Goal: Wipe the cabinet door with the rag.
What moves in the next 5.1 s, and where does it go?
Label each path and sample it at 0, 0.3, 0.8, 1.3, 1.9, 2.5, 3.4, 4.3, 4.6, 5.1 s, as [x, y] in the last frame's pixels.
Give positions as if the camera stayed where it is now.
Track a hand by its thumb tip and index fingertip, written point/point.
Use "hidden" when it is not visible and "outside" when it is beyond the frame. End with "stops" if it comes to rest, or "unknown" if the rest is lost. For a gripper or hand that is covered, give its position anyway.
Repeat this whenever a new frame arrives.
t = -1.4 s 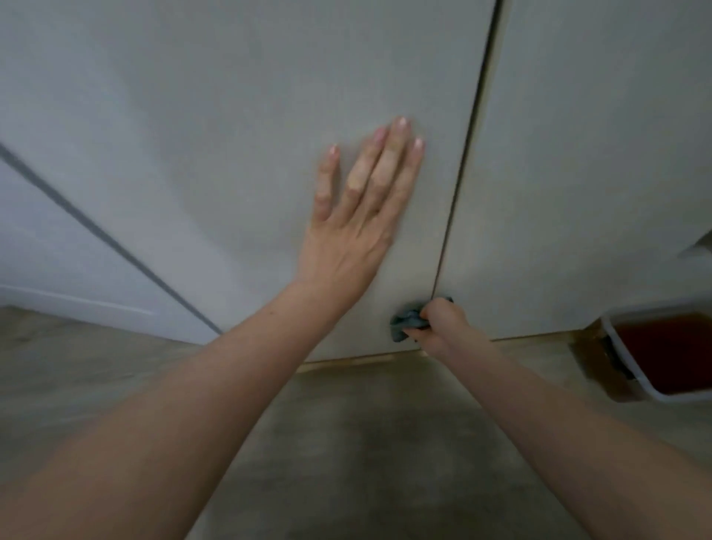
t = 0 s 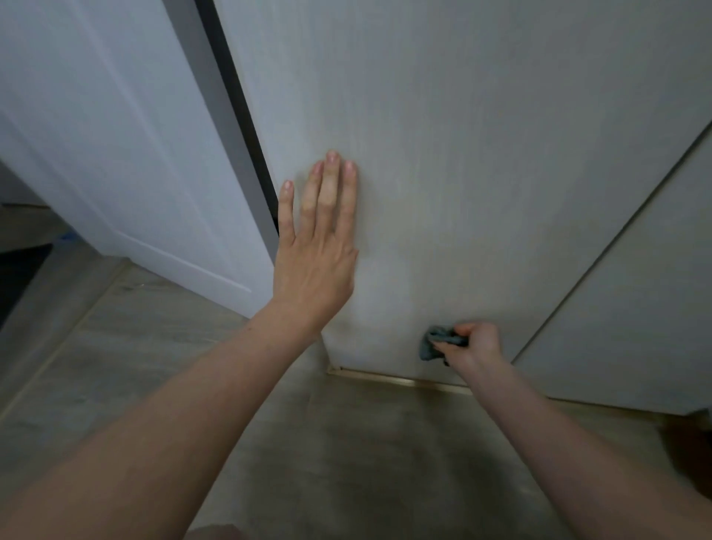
gray-green rag: [441, 342] [358, 286] [483, 226] outside outside outside hidden hidden hidden hidden
left hand: [340, 247]/[339, 166] [329, 229]/[326, 130] [326, 187]/[311, 61] [280, 52]/outside outside unknown
right hand: [451, 337]/[454, 326] [377, 281]/[358, 273] [422, 274]/[475, 208] [437, 69]/outside outside outside unknown

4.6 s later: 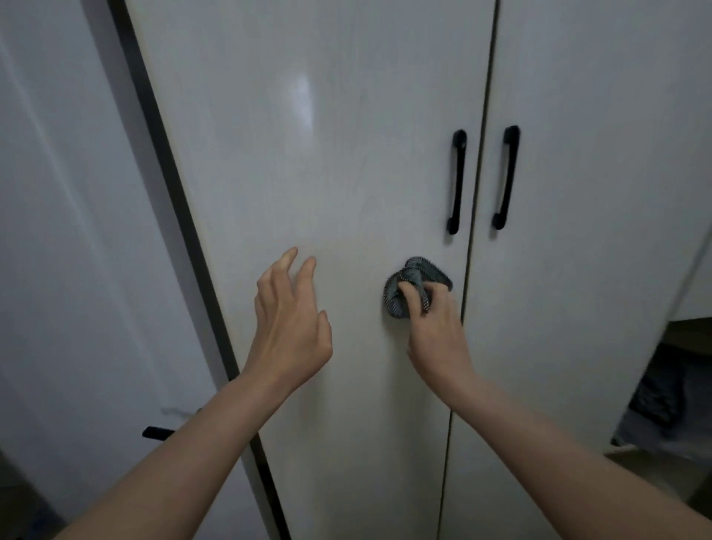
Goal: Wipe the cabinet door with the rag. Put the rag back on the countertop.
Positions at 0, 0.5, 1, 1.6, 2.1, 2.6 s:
gray-green rag: [415, 286] [572, 379] outside outside outside outside
left hand: [316, 317]/[306, 265] [558, 378]/[563, 299] outside outside outside outside
right hand: [428, 327]/[408, 282] [568, 374]/[555, 346] outside outside outside outside

